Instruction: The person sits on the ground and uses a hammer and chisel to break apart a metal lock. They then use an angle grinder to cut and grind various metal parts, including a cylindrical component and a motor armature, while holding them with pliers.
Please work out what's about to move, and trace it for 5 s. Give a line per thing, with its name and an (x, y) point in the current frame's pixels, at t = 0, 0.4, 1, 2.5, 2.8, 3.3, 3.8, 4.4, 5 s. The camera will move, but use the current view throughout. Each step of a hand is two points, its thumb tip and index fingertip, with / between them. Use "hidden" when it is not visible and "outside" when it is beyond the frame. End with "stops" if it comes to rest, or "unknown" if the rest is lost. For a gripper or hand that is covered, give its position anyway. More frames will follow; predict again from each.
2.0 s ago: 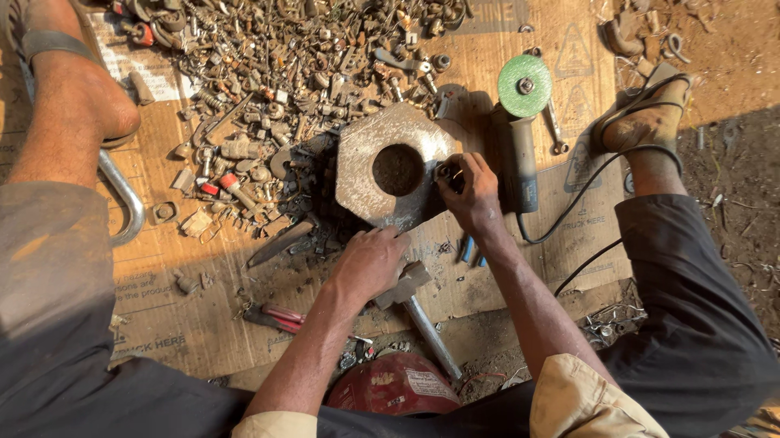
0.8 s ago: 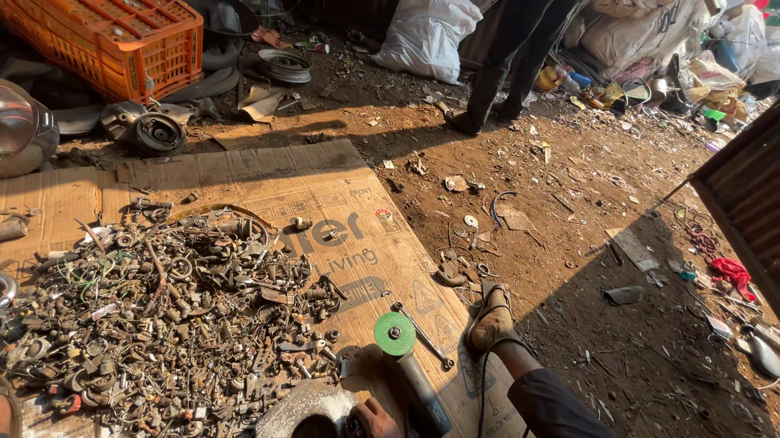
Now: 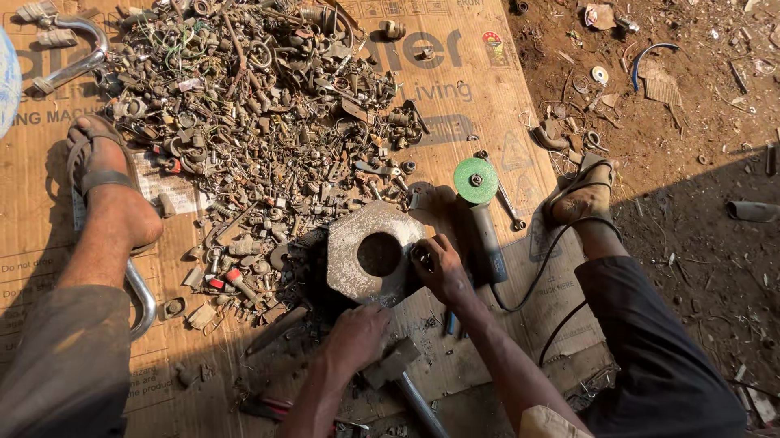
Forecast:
hammer with steel handle: (407, 387) (407, 387) (407, 387) (463, 292) (477, 317) (434, 355) (427, 352) stops
hexagonal metal nut fitting: (422, 255) (423, 256) (415, 250) (415, 250) (415, 250) (415, 250) (425, 247) (436, 391) outside
left hand: (385, 329)/(386, 318) (385, 330)/(390, 316) (387, 326)/(389, 312) (342, 264)/(352, 260) (347, 268)/(356, 266) (364, 284)/(365, 284) (384, 304)/(383, 300) (428, 414)/(430, 375) outside/(420, 422)
right hand: (415, 261)/(419, 244) (419, 262)/(421, 244) (433, 271)/(441, 251) (466, 280)/(470, 289) (468, 309)/(470, 316) (440, 368)/(450, 366) (426, 248)/(430, 238) (454, 384)/(421, 393) (454, 425)/outside

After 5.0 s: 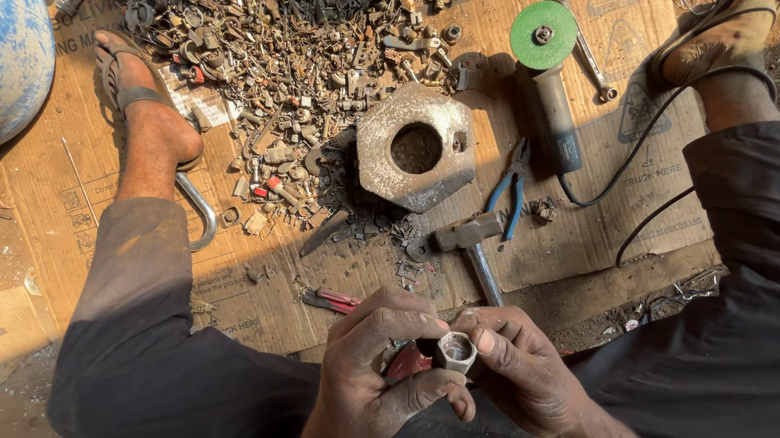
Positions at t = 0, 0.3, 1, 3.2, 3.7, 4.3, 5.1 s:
angle grinder with green disc: (551, 90) (551, 90) (551, 90) (551, 90) (551, 90) (551, 90) (573, 118)
hexagonal metal nut fitting: (453, 352) (454, 369) (453, 353) hidden hidden hidden hidden
left hand: (454, 382)/(439, 326) (450, 400)/(442, 344) (453, 375)/(447, 334) unknown
right hand: (484, 329)/(452, 355) (486, 350)/(458, 376) (483, 350)/(454, 352) unknown

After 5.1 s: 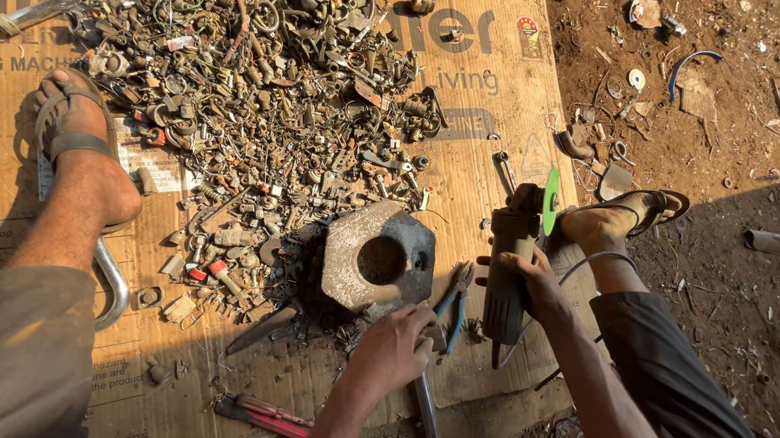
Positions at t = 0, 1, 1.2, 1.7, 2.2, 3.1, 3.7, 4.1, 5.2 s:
angle grinder with green disc: (512, 258) (524, 319) (517, 318) (463, 352) (448, 347) (446, 350) (465, 324) (464, 331) (486, 324)
hexagonal metal nut fitting: hidden hidden hidden (365, 298) (384, 300) (382, 301) outside outside hidden
left hand: (427, 346)/(432, 323) (479, 420)/(479, 360) (471, 421)/(476, 357) (374, 307)/(365, 287) (372, 294)/(378, 295) (368, 298)/(377, 291) outside outside (276, 248)/(277, 236)
right hand: (509, 261)/(501, 243) (532, 324)/(510, 303) (525, 326)/(503, 308) (456, 365)/(451, 348) (436, 360)/(438, 346) (436, 361)/(438, 345) (459, 333)/(444, 324) (459, 344)/(449, 330) (486, 327)/(466, 322)

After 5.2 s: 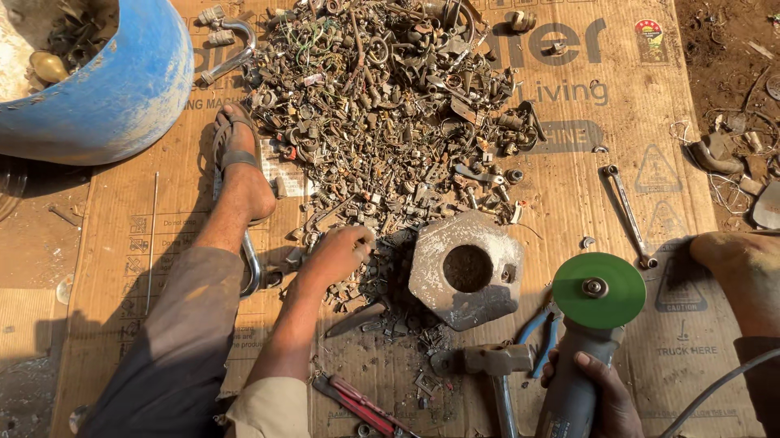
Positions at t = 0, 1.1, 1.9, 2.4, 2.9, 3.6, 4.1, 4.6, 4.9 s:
angle grinder with green disc: (583, 355) (583, 366) (590, 372) (585, 371) (588, 366) (584, 383) (567, 381) (564, 387) (562, 375)
small round metal scrap piece: (362, 243) (379, 212) hidden hidden hidden hidden hidden hidden hidden
small brass valve fitting: hidden hidden hidden (389, 190) (442, 245) (442, 339) (444, 338) (448, 353) outside
left hand: (370, 250)/(372, 240) (376, 226)/(382, 212) (392, 175)/(397, 169) (389, 191)/(383, 183) (427, 246)/(432, 227) (427, 347)/(425, 325) (432, 329)/(431, 334) (434, 345)/(436, 342) outside/(383, 425)
right hand: (581, 357)/(559, 350) (581, 359)/(558, 354) (583, 385)/(560, 360) (576, 384)/(553, 370) (576, 382)/(549, 358) (579, 391)/(551, 366) (563, 393)/(539, 376) (560, 392)/(536, 378) (556, 380)/(536, 361)

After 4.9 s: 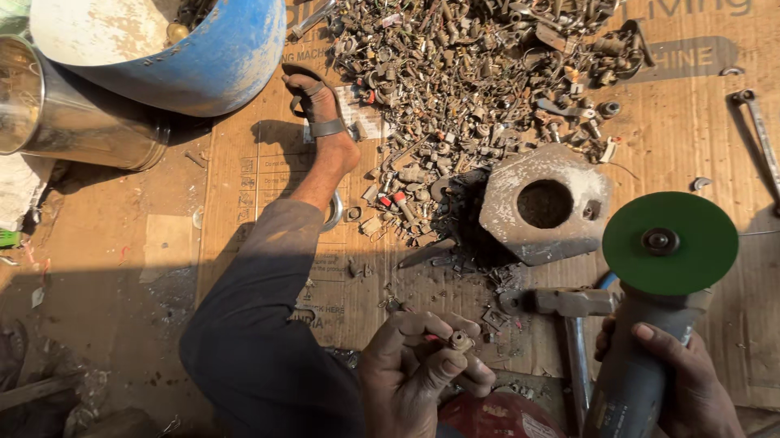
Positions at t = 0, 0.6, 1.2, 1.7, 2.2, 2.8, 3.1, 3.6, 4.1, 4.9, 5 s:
angle grinder with green disc: (650, 326) (637, 316) (640, 317) (649, 317) (642, 328) (623, 332) (624, 331) (626, 332) (626, 332) (631, 326) (632, 325)
small brass valve fitting: (459, 343) (409, 398) (431, 411) (538, 307) (535, 249) (540, 250) (538, 250) (541, 252) (540, 251) (542, 246) (543, 245)
left hand: (447, 340)/(445, 326) (414, 416)/(400, 374) (399, 417)/(411, 401) (506, 318)/(511, 314) (538, 257)/(532, 250) (550, 254)/(539, 253) (560, 254)/(548, 251) (562, 259)/(546, 257) (563, 258)/(549, 253) (561, 258)/(539, 252) (561, 258)/(547, 245)
right hand: (641, 328)/(619, 312) (628, 326)/(605, 327) (629, 324)/(608, 322) (641, 320)/(619, 312) (623, 326)/(618, 318) (597, 335)/(616, 325) (597, 334)/(619, 323) (599, 338)/(621, 324) (599, 338)/(621, 323) (607, 334)/(628, 320) (606, 333)/(628, 319)

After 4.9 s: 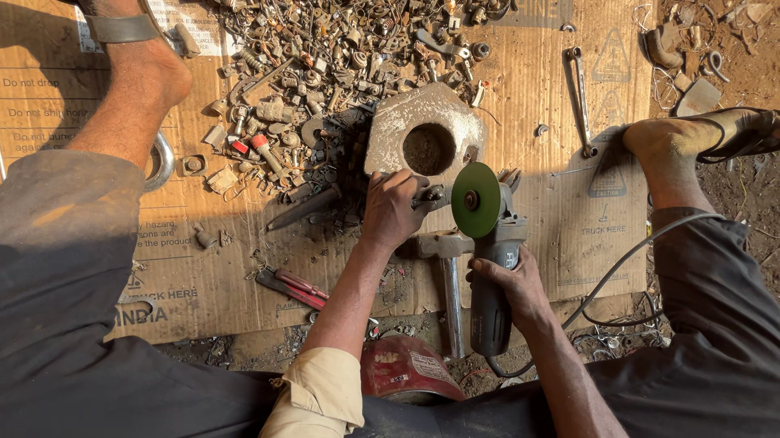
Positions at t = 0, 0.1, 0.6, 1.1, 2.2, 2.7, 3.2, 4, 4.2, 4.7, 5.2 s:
angle grinder with green disc: (492, 255) (493, 254) (501, 250) (522, 237) (596, 251) (521, 204) (563, 241) (552, 239) (549, 235) (544, 240) (539, 239)
blue-handled pliers: (509, 185) (509, 185) (509, 185) (509, 185) (558, 204) hidden hidden (410, 231) (415, 228) (427, 226) (422, 224)
left hand: (437, 201)/(418, 197) (437, 202)/(424, 190) (368, 158)/(369, 158) (301, 245)/(294, 240) (457, 253)/(451, 230) unknown
right hand: (477, 266)/(488, 250) (477, 266)/(488, 249) (484, 258)/(493, 244) (511, 241)/(505, 229) (591, 258)/(558, 246) (610, 113)/(622, 121) (588, 212)/(562, 199) (541, 247)/(527, 234) (539, 244)/(523, 233) (535, 248)/(520, 235) (529, 250)/(518, 235)

